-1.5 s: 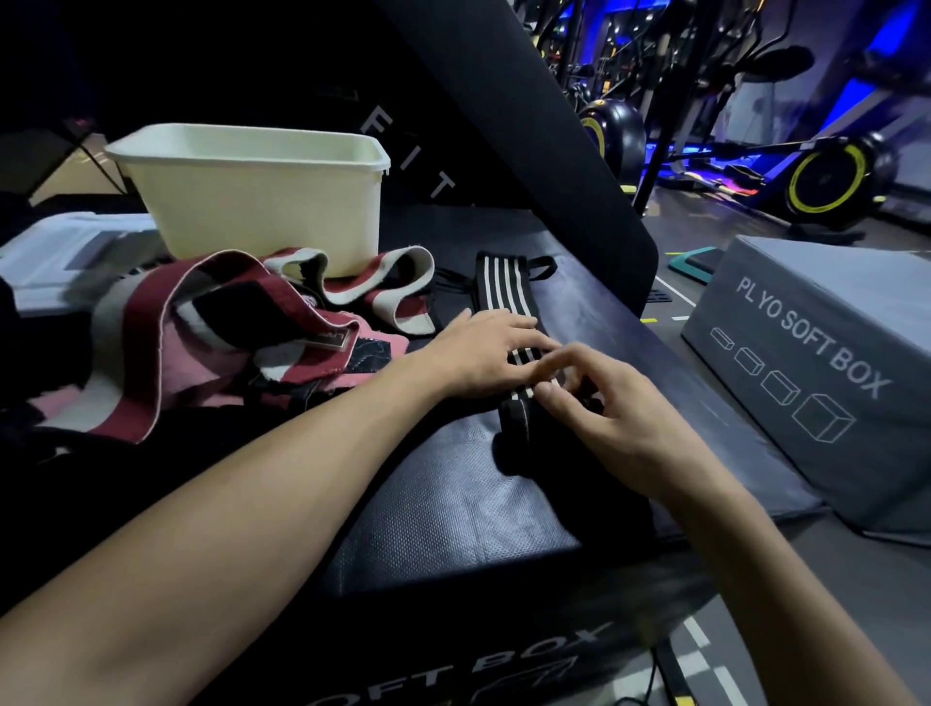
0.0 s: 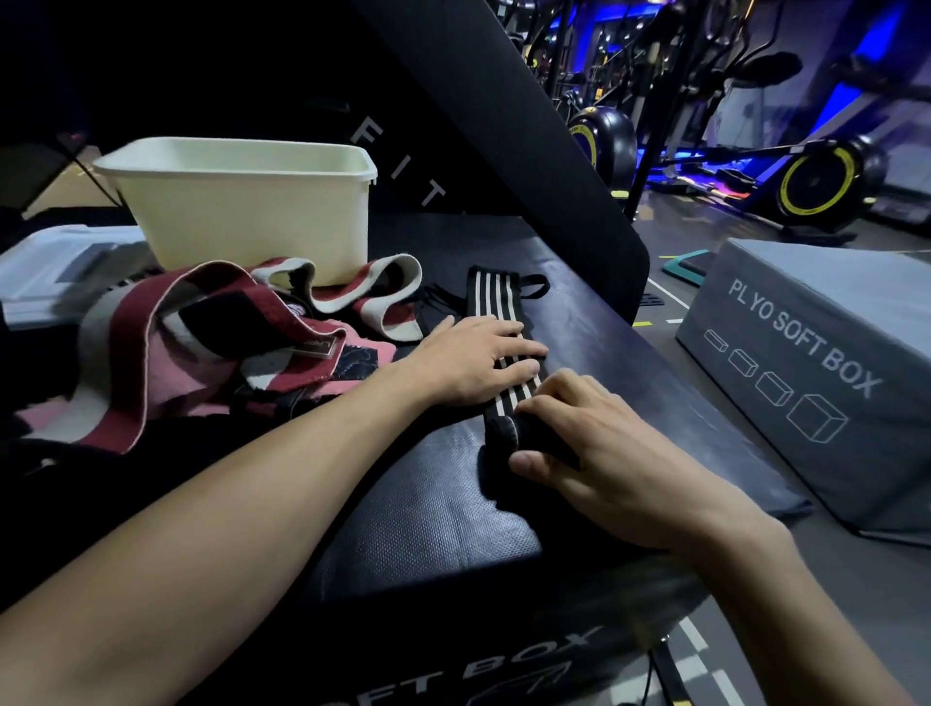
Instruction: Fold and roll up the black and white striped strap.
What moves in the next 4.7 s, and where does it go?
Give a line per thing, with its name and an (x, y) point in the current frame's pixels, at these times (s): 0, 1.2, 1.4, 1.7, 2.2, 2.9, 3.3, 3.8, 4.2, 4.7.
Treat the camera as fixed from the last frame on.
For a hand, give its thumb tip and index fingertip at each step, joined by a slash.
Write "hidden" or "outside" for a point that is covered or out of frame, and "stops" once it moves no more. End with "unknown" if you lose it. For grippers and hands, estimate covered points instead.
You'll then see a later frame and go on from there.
black and white striped strap: (509, 367) (515, 367) (515, 369) (511, 370) (515, 372) (516, 371) (512, 370) (512, 373) (527, 392) (530, 400)
left hand: (536, 361)/(546, 346) (540, 374)/(547, 353) (535, 378)/(548, 353) (537, 384)/(549, 354) (535, 372)/(546, 355) (542, 379)/(538, 350) (532, 381)/(518, 356) (495, 356)/(513, 359) (519, 382)/(543, 375) (525, 394)/(546, 384)
right hand: (509, 457)/(514, 426) (514, 390)/(498, 413) (513, 391)/(503, 410) (506, 386)/(517, 398) (496, 444)/(507, 397) (504, 477)/(507, 414) (509, 471)/(501, 409) (512, 457)/(506, 389) (514, 449)/(514, 414) (513, 410)/(530, 445)

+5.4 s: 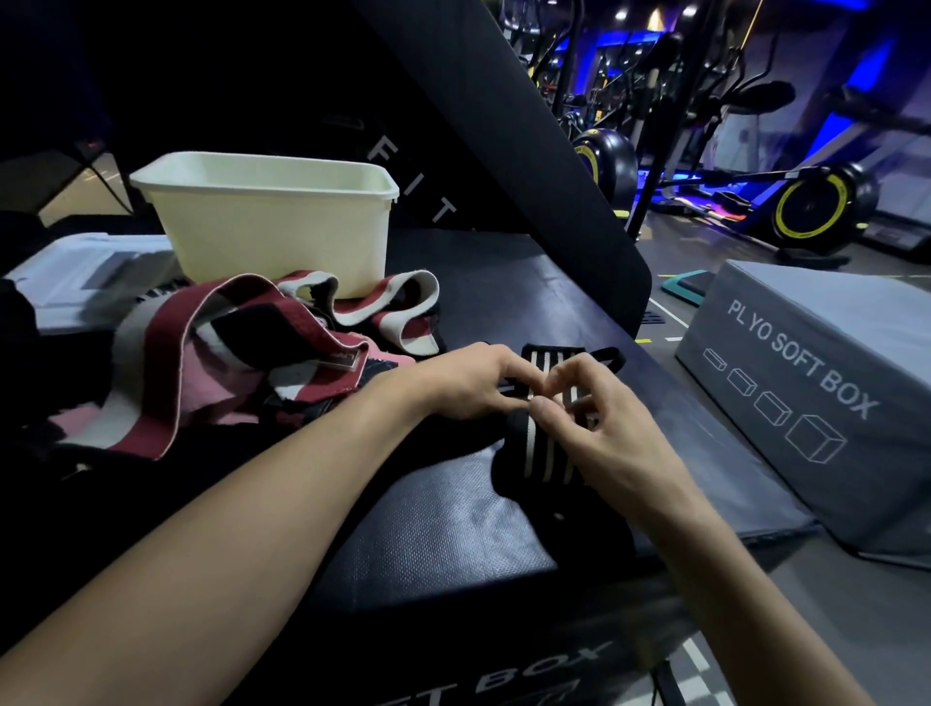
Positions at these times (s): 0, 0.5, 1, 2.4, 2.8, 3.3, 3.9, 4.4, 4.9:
black and white striped strap: (547, 425) (555, 415) (556, 431) (554, 424) (559, 418) (575, 405) (586, 401) (585, 394) (587, 380)
left hand: (551, 408)/(562, 401) (536, 405)/(556, 397) (537, 412)/(560, 416) (527, 407)/(579, 386) (509, 398)/(576, 372) (522, 363)/(573, 335) (573, 423)/(611, 373) (586, 433)/(595, 371) (605, 419)/(601, 393)
right hand: (534, 400)/(550, 399) (529, 465)/(542, 407) (525, 465)/(534, 424) (557, 387)/(563, 389) (567, 369)/(595, 407) (567, 424)/(569, 386) (591, 444)/(607, 384) (584, 399)/(598, 383) (612, 397)/(624, 377)

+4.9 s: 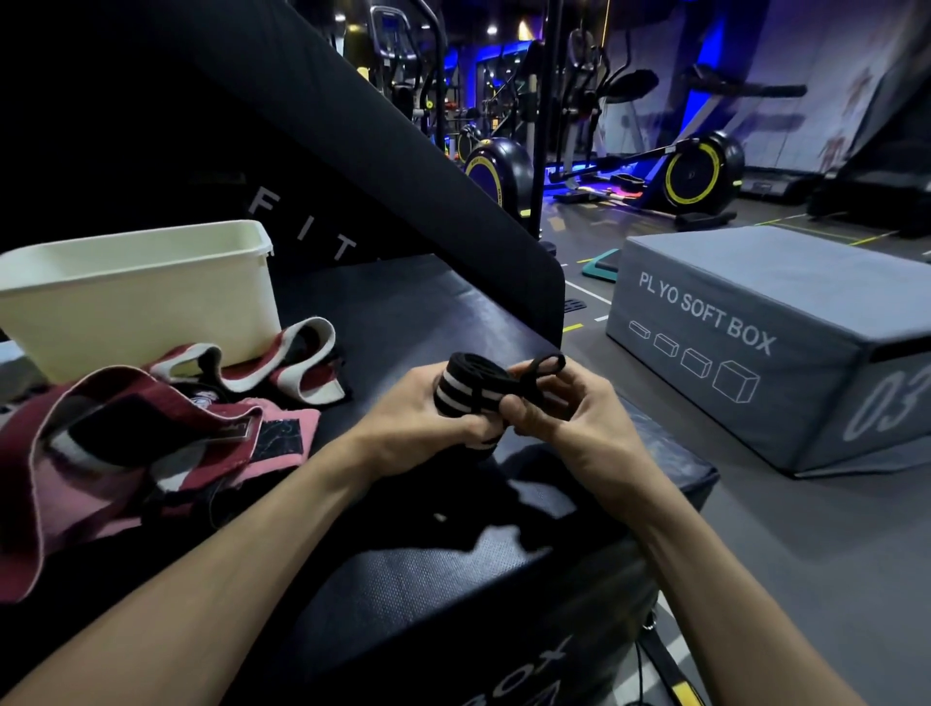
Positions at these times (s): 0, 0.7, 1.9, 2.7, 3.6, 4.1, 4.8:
black and white striped strap: (476, 395) (492, 412) (467, 440) (472, 450) (473, 449) stops
left hand: (498, 428)/(495, 402) (511, 438)/(501, 400) (490, 484)/(464, 451) (508, 484)/(484, 416) (505, 482)/(487, 409) (506, 485)/(485, 412) (502, 484)/(479, 411)
right hand: (498, 406)/(510, 382) (502, 425)/(518, 400) (439, 477)/(503, 418) (492, 525)/(502, 515) (531, 408)/(519, 425) (549, 428)/(533, 386) (528, 434)/(520, 398)

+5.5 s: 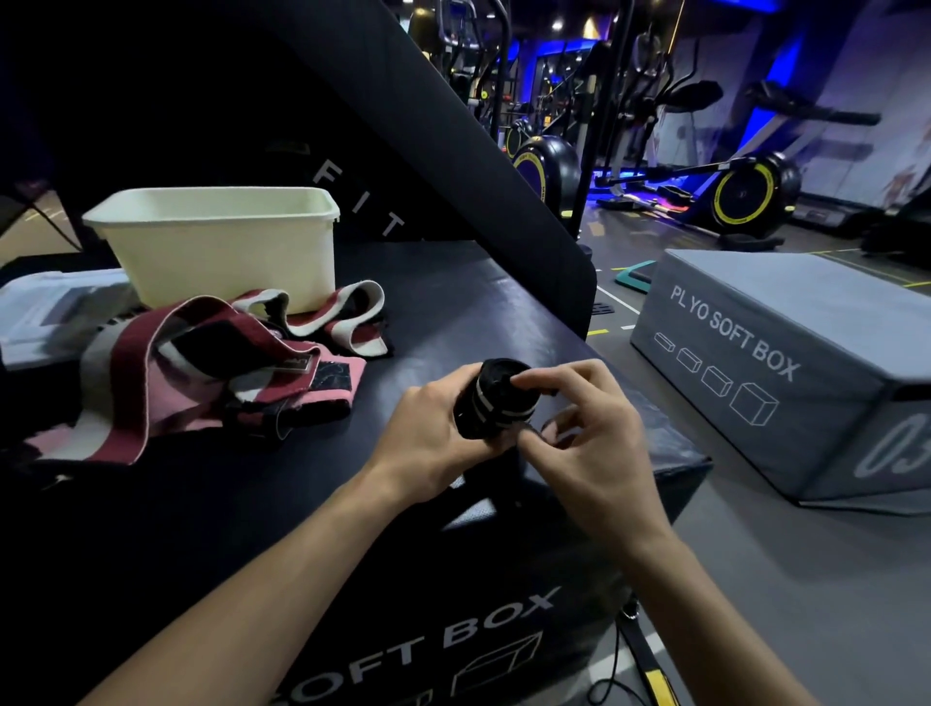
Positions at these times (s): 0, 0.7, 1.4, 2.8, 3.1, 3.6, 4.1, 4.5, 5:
black and white striped strap: (496, 397) (495, 399) (500, 400) (500, 404) (498, 400) (510, 403) (509, 408) stops
left hand: (522, 431)/(512, 375) (523, 434)/(506, 373) (517, 437)/(510, 375) (512, 442)/(508, 362) (514, 438)/(497, 363) (500, 425)/(500, 364) (478, 375)/(502, 363) (479, 369)/(489, 365) (480, 425)/(492, 420)
right hand: (519, 432)/(510, 383) (525, 421)/(524, 404) (549, 383)/(545, 413) (513, 357)/(525, 371) (495, 400)/(511, 365) (506, 420)/(508, 363) (518, 424)/(508, 369) stops

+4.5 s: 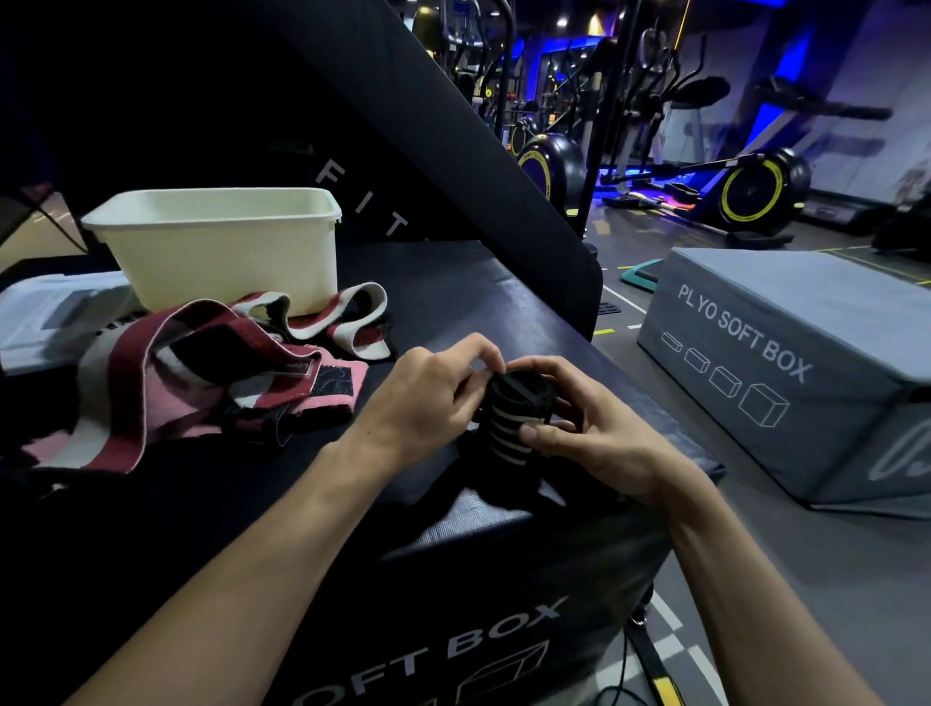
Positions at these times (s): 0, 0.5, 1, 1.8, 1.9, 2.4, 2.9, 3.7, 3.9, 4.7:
black and white striped strap: (516, 416) (518, 420) (528, 408) (526, 407) (526, 407) (514, 392) (477, 409) (464, 374) (459, 379) (464, 366)
left hand: (483, 374)/(493, 371) (485, 433)/(497, 428) (515, 414)/(526, 403) (508, 416)/(523, 394) (509, 413)/(523, 401) (467, 414)/(471, 378) (423, 397)/(423, 389) (412, 349)/(408, 363) (404, 342)/(396, 359) (434, 379)/(421, 379)
right hand: (521, 432)/(514, 374) (519, 427)/(517, 375) (512, 426)/(521, 368) (517, 429)/(528, 366) (516, 430)/(528, 366) (518, 395)/(532, 358) (499, 432)/(475, 366) (472, 406)/(485, 357) (469, 408)/(481, 359) (458, 401)/(482, 344)

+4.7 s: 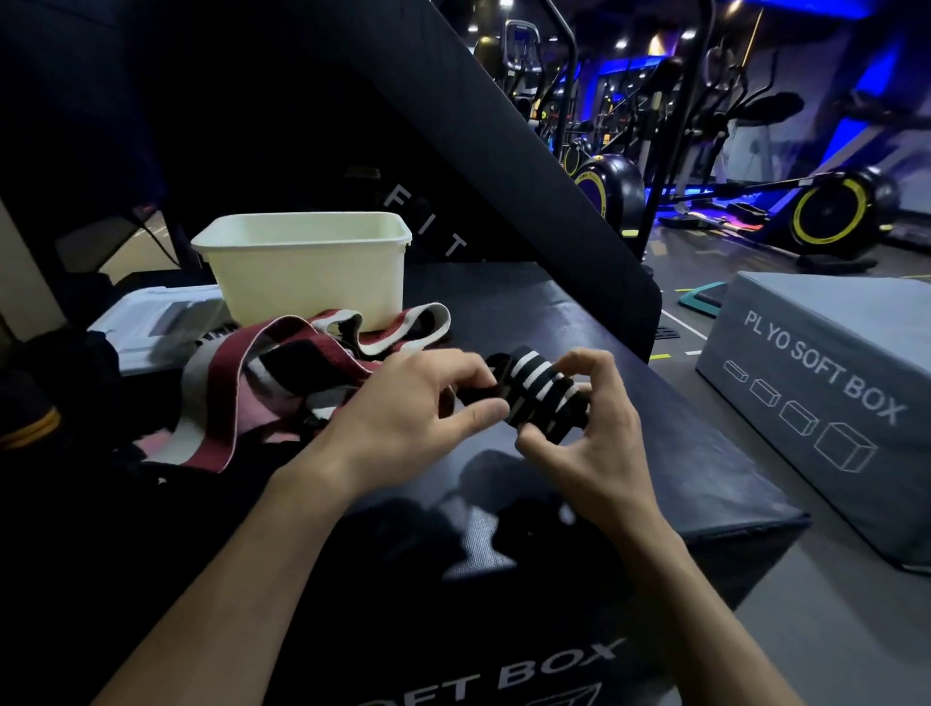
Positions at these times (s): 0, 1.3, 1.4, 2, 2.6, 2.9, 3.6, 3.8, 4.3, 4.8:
black and white striped strap: (535, 393) (529, 390) (534, 392) (519, 448) (492, 474) (477, 494) (494, 405) (491, 415) (497, 408) (505, 426)
left hand: (507, 404)/(493, 404) (469, 404)/(500, 398) (466, 402)/(506, 394) (467, 382)/(496, 417) (457, 419)/(483, 434) (499, 427)/(480, 449) (455, 397)/(450, 390) (451, 404)/(453, 406) (479, 433)/(469, 412) (486, 446)/(477, 445)
right hand: (526, 427)/(553, 371) (555, 405)/(534, 363) (559, 403)/(532, 370) (542, 436)/(499, 427) (511, 470)/(482, 417) (488, 486)/(465, 429) (495, 396)/(481, 382) (495, 404)/(466, 388) (515, 376)/(468, 387) (508, 401)/(465, 405)

